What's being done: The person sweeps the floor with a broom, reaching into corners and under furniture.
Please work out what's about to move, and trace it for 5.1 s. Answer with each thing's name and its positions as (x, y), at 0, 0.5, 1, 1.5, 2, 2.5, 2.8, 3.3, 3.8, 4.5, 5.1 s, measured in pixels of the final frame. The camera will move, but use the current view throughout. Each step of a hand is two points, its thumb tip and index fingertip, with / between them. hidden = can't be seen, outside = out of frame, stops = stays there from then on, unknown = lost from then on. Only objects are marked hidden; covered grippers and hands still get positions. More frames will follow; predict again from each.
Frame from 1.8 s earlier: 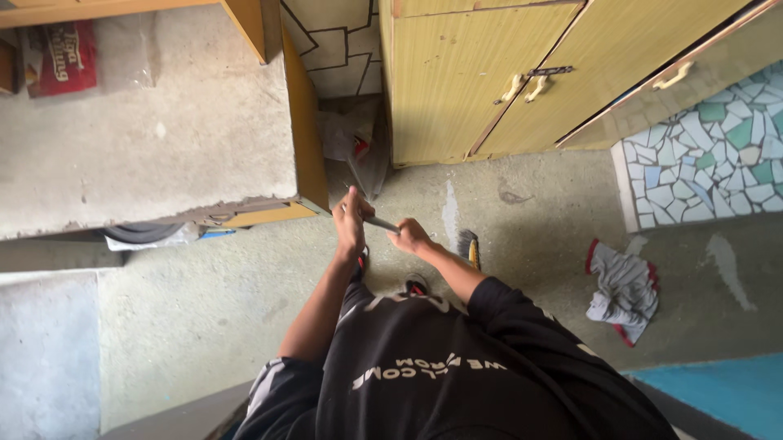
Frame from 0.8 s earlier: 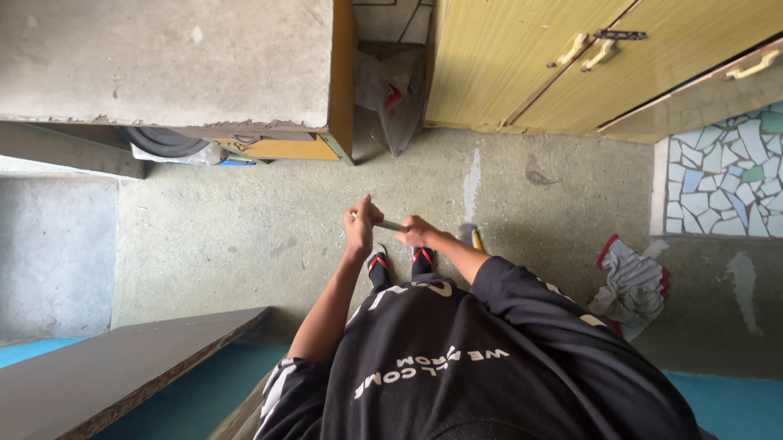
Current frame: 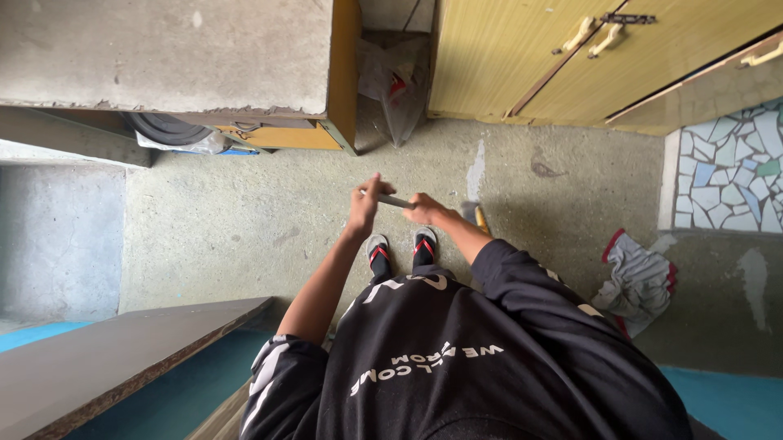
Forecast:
broom with grey handle and yellow head: (428, 210) (485, 197) (474, 189) (373, 207) (318, 224) (425, 197) (489, 193) (435, 202) (406, 218) (451, 223) (447, 220)
left hand: (377, 176)/(390, 191) (440, 207)/(444, 200) (426, 206)/(429, 198) (332, 221)/(338, 209) (298, 223)/(291, 224) (359, 177)/(366, 178) (427, 183)/(430, 183) (388, 195)/(387, 187) (351, 217)/(350, 211) (429, 229)/(425, 215) (419, 222)/(414, 211)
right hand: (404, 213)/(415, 218) (451, 206)/(458, 201) (442, 196)/(448, 185) (347, 214)/(350, 206) (313, 231)/(311, 223) (400, 201)/(406, 199) (458, 187)/(463, 191) (409, 203)/(417, 199) (386, 229)/(386, 211) (439, 229)/(443, 215) (428, 225)/(435, 215)

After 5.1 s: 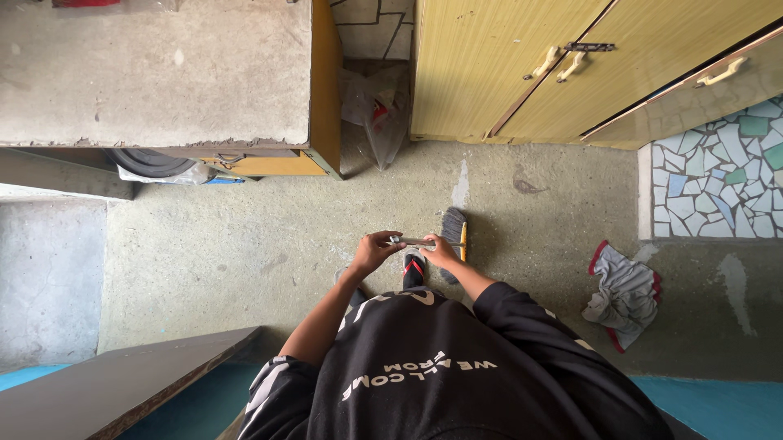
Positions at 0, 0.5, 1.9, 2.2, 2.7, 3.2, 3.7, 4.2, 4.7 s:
broom with grey handle and yellow head: (432, 242) (424, 246) (419, 230) (412, 229) (334, 253) (272, 280) (406, 266) (496, 266) (422, 284)
left hand: (404, 246)/(399, 235) (396, 250)/(391, 240) (359, 213)/(363, 213) (361, 228)/(365, 225) (273, 263)/(278, 264) (233, 272)/(252, 286) (336, 238)/(341, 254) (453, 247)/(465, 262) (364, 267)/(372, 281)
right hand: (415, 247)/(420, 237) (408, 251)/(414, 237) (400, 229)/(405, 224) (394, 238)/(402, 215) (318, 259)/(320, 248) (273, 284)/(273, 278) (385, 269)/(386, 265) (472, 266)/(478, 256) (393, 287)/(389, 277)

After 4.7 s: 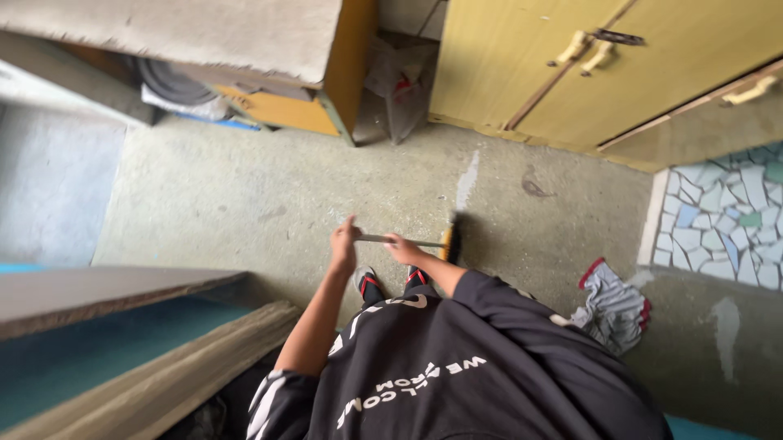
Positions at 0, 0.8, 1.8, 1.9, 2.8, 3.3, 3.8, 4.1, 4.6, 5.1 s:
broom with grey handle and yellow head: (405, 242) (438, 254) (490, 257) (499, 254) (375, 242) (288, 234) (402, 265) (414, 263) (352, 213) (201, 181)
left hand: (352, 213)/(357, 229) (344, 215)/(342, 232) (399, 187)/(396, 210) (406, 196)/(407, 209) (323, 228)/(339, 241) (205, 233)/(229, 244) (359, 241)/(369, 248) (383, 240)/(389, 249) (301, 193)/(317, 204) (117, 182)/(149, 193)
right hand: (376, 240)/(375, 230) (398, 251)/(402, 244) (447, 239)/(449, 243) (454, 241)/(456, 245) (358, 243)/(362, 235) (277, 244)/(282, 242) (386, 263)/(391, 260) (398, 260)/(404, 258) (336, 211)/(340, 206) (203, 200)/(201, 192)

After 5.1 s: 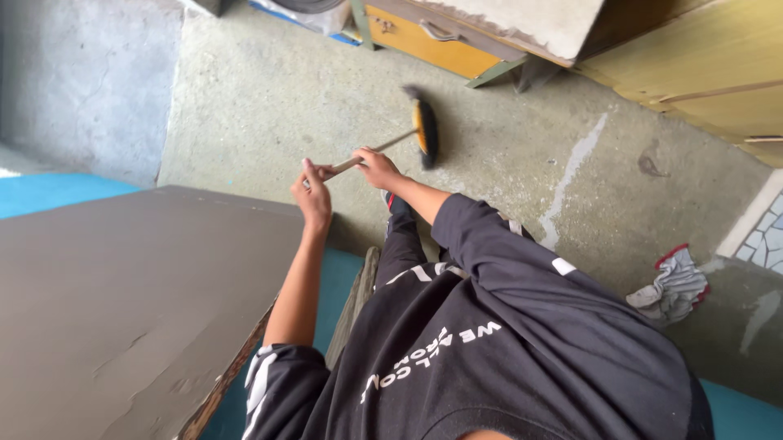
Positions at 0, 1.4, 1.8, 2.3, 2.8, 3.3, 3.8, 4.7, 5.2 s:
broom with grey handle and yellow head: (374, 152) (346, 118) (174, 98) (287, 109) (253, 78) outside (136, 76) outside (170, 76)
left hand: (307, 159)/(332, 170) (282, 84)/(305, 111) (120, 102)/(155, 116) (189, 100)/(223, 119) (205, 44)/(234, 66) outside (19, 58)/(40, 83) outside (91, 61)/(109, 79)
right hand: (357, 163)/(354, 154) (325, 121)/(331, 112) (197, 122)/(194, 114) (275, 122)/(279, 117) (215, 70)/(223, 64) (34, 83)/(21, 79) (145, 93)/(155, 89) (35, 75)/(16, 69) (177, 95)/(179, 95)

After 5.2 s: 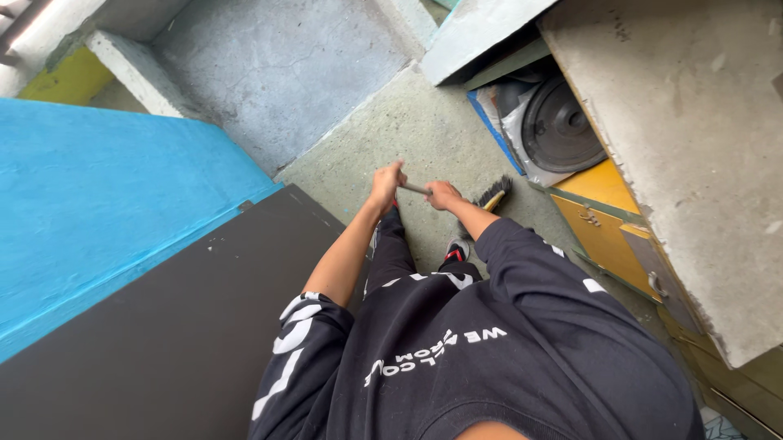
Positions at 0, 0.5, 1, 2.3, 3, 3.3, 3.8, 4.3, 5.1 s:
broom with grey handle and yellow head: (444, 196) (323, 101) (382, 122) (461, 290) (259, 148) (286, 148) (353, 198) (184, 83) (214, 119)
left hand: (402, 156)/(404, 175) (307, 144)/(320, 173) (320, 144)/(335, 139) (441, 294)/(442, 310) (265, 110)/(246, 128) (310, 120)/(295, 128) (313, 181)/(325, 215) (186, 57)/(174, 73) (168, 82)/(159, 108)
right hand: (424, 197)/(423, 195) (324, 124)/(320, 119) (374, 104)/(372, 104) (446, 274)/(448, 276) (280, 143)/(288, 129) (287, 162)/(296, 147) (309, 153)/(322, 147) (183, 91)/(193, 70) (211, 92)/(230, 82)

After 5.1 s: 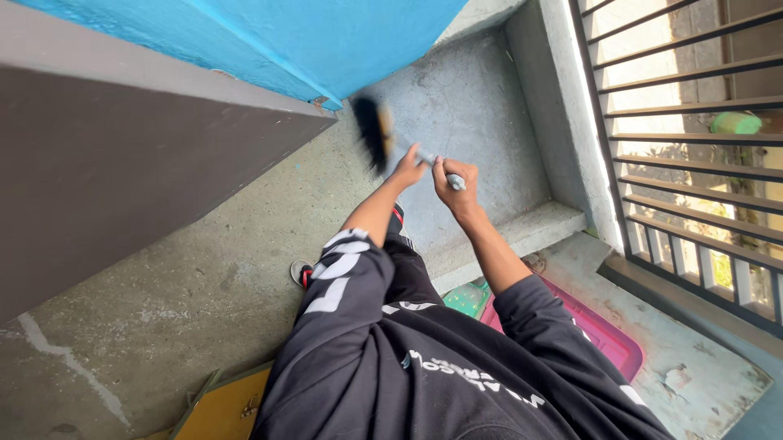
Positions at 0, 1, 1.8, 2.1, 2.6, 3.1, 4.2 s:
broom with grey handle and yellow head: (412, 153) (409, 142) (374, 182) (433, 140) (390, 212) (372, 286) outside
left hand: (455, 141)/(437, 106) (439, 143)/(423, 118) (396, 174)/(378, 162) (450, 140)/(442, 136) (405, 213)/(401, 211) (382, 293)/(385, 291) outside
right hand: (437, 155)/(440, 176) (432, 150)/(440, 169) (423, 168)/(426, 189) (423, 159)/(431, 179) (496, 270)/(482, 294) (384, 323)/(384, 324) (226, 415)/(215, 408)

